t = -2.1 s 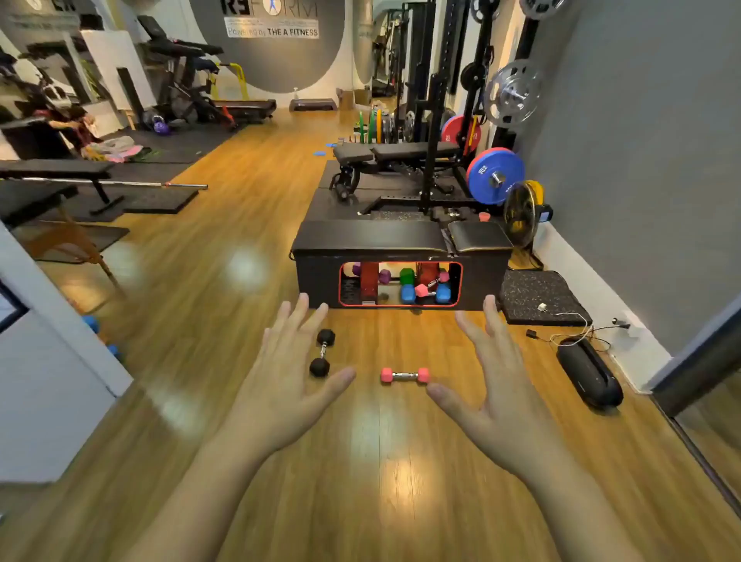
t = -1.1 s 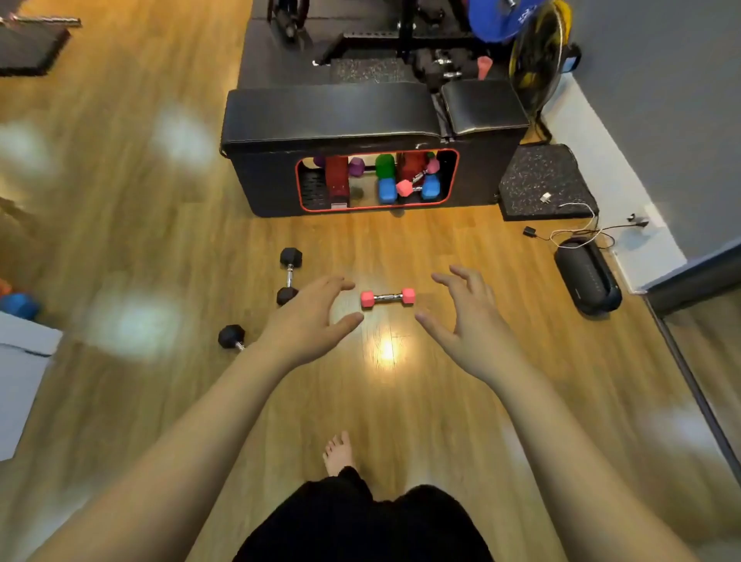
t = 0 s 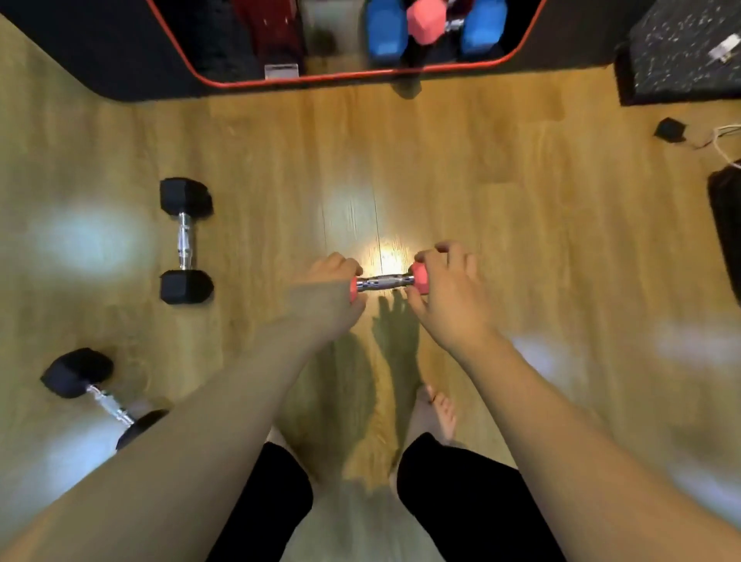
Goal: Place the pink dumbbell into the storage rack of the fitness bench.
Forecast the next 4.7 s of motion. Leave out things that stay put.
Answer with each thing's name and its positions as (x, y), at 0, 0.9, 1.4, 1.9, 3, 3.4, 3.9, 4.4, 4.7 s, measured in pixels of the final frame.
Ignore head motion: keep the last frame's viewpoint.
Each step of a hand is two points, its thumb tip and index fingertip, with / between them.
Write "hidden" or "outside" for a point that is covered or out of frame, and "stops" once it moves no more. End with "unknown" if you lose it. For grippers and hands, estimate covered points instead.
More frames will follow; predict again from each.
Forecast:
pink dumbbell: (386, 282) (384, 278) (341, 233) (332, 240) outside outside outside outside outside
left hand: (365, 291)/(360, 272) (359, 296)/(351, 273) (313, 246)/(306, 226) (306, 255)/(300, 236) (395, 23)/outside outside outside outside outside
right hand: (412, 288)/(419, 261) (414, 283)/(419, 264) (369, 236)/(374, 220) (363, 239)/(364, 226) (479, 20)/outside outside outside outside outside

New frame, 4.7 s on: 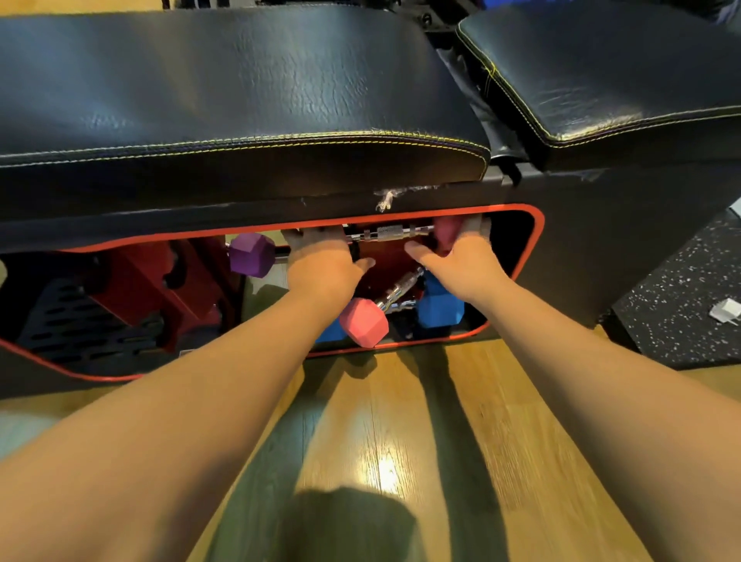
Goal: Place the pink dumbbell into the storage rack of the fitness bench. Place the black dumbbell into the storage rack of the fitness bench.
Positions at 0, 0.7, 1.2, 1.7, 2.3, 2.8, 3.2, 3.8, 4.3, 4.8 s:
left hand: (372, 258)/(339, 276) (368, 255)/(340, 278) (369, 255)/(345, 274) (367, 255)/(342, 274) (365, 283)/(329, 264) unknown
right hand: (411, 241)/(452, 269) (422, 251)/(450, 268) (426, 252)/(451, 269) (426, 251)/(455, 272) (420, 267)/(467, 243) unknown

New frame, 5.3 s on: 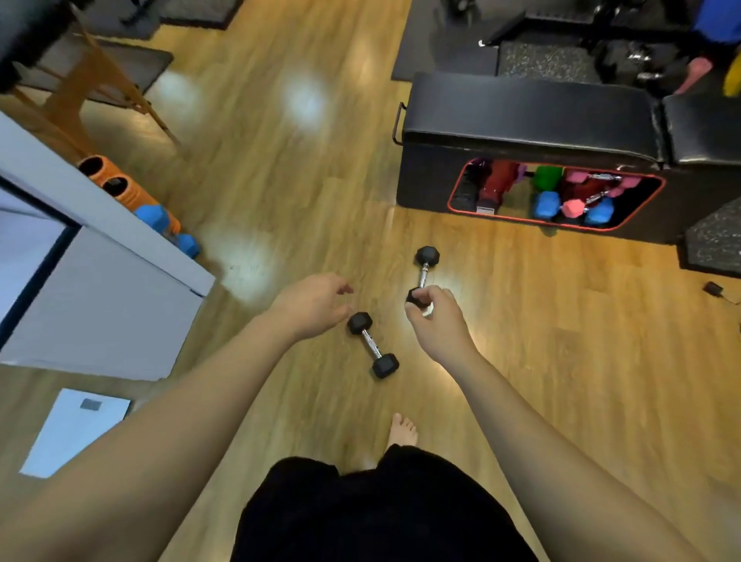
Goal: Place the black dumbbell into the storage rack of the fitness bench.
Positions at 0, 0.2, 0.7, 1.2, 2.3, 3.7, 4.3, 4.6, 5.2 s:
black hex dumbbell: (372, 344) (372, 344) (372, 344) (372, 344) (372, 344) (483, 202) (500, 195) (493, 202) (493, 195)
left hand: (353, 303)/(351, 289) (355, 270)/(356, 259) (345, 262)/(356, 255) (361, 303)/(368, 297) (363, 333)/(369, 314) (467, 197)/(460, 176) (486, 193)/(470, 177) (480, 203)/(465, 191) (480, 193)/(466, 180)
right hand: (410, 302)/(412, 295) (399, 287)/(403, 281) (380, 291)/(391, 291) (377, 325)/(387, 325) (377, 357)/(395, 359) (496, 214)/(521, 207) (516, 198)/(531, 187) (507, 205)/(521, 195) (505, 197)/(521, 189)

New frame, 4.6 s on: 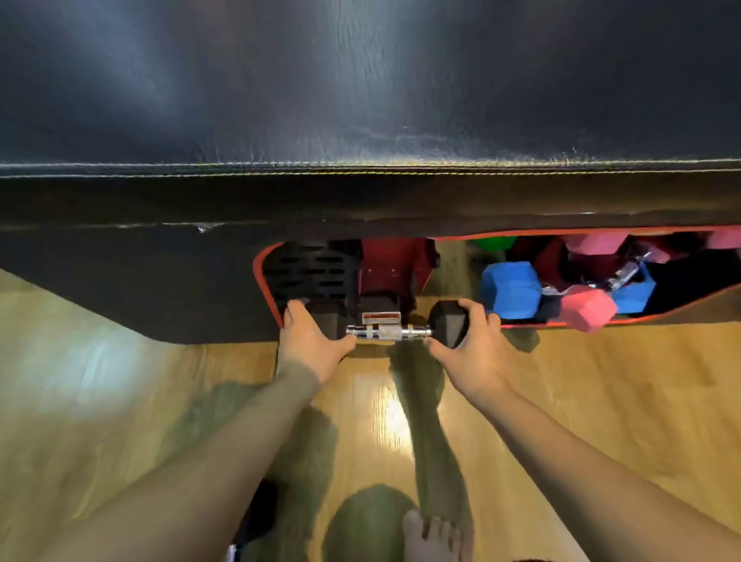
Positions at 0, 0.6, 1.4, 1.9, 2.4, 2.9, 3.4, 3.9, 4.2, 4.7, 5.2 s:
black hex dumbbell: (388, 331) (388, 296) (384, 291) (383, 291) (387, 290) stops
left hand: (353, 339)/(310, 306) (355, 298)/(315, 268) (363, 305)/(324, 265) (362, 305)/(324, 267) (366, 302)/(330, 261) (366, 303)/(325, 265) (357, 291)/(325, 263) (357, 291)/(328, 262) (359, 291)/(328, 264) (357, 291)/(328, 265) (352, 305)/(311, 259)
right hand: (427, 339)/(458, 302) (419, 300)/(452, 271) (412, 306)/(443, 258) (410, 305)/(445, 261) (415, 298)/(450, 266) (414, 306)/(450, 266) (420, 289)/(446, 263) (419, 292)/(448, 267) (421, 293)/(446, 266) (419, 293)/(446, 264) (406, 315)/(439, 266)

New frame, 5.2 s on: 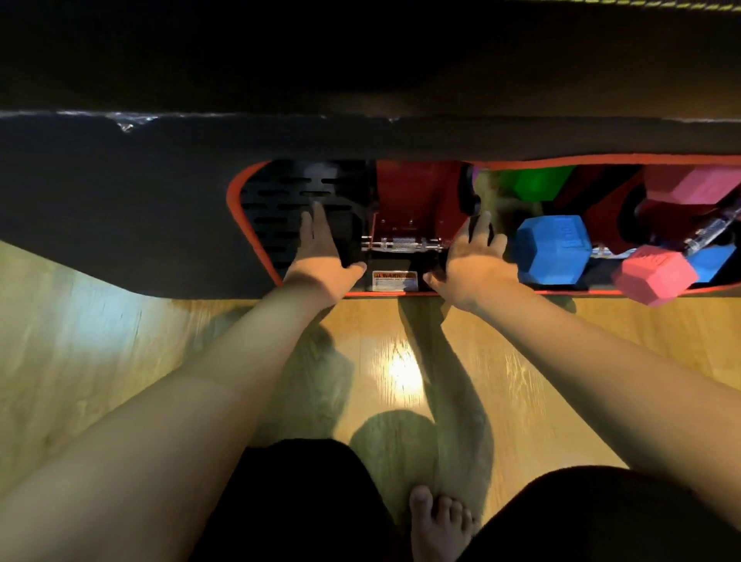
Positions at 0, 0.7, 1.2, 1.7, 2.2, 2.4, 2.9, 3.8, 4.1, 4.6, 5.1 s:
black hex dumbbell: hidden outside outside (185, 550) (316, 395) (327, 389) (326, 389) (322, 407) (345, 402) hidden (426, 237)
left hand: (362, 261)/(314, 203) (220, 443)/(205, 448) outside (221, 525)/(228, 516) (334, 386)/(339, 376) (342, 381)/(344, 370) (328, 383)/(320, 364) (316, 388)/(267, 375) (336, 375)/(282, 350) (381, 261)/(291, 222) (373, 186)/(289, 160)
right hand: (426, 275)/(470, 216) (212, 438)/(222, 399) (231, 517)/(169, 497) (267, 466)/(216, 450) (397, 410)/(383, 340) (403, 404)/(393, 336) (363, 378)/(359, 368) (385, 377)/(422, 330) (413, 368)/(456, 325) (495, 265)/(577, 229) (501, 193)/(590, 162)

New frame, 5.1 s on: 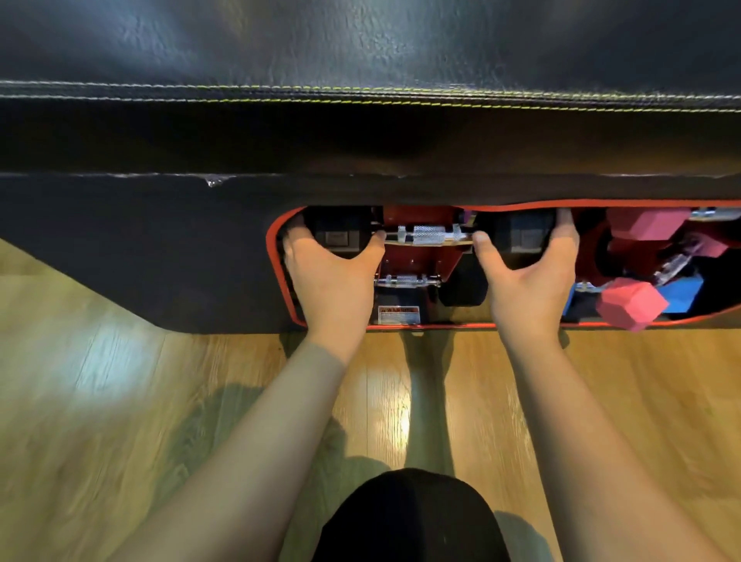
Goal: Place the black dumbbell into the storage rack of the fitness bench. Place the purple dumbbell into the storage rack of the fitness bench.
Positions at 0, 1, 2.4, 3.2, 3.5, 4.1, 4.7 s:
black hex dumbbell: (426, 235) (503, 221) hidden hidden hidden hidden hidden
left hand: (381, 228)/(311, 208) (402, 232)/(323, 224) (376, 259)/(328, 260) unknown
right hand: (486, 232)/(556, 207) (452, 232)/(541, 208) (478, 249)/(541, 226) unknown

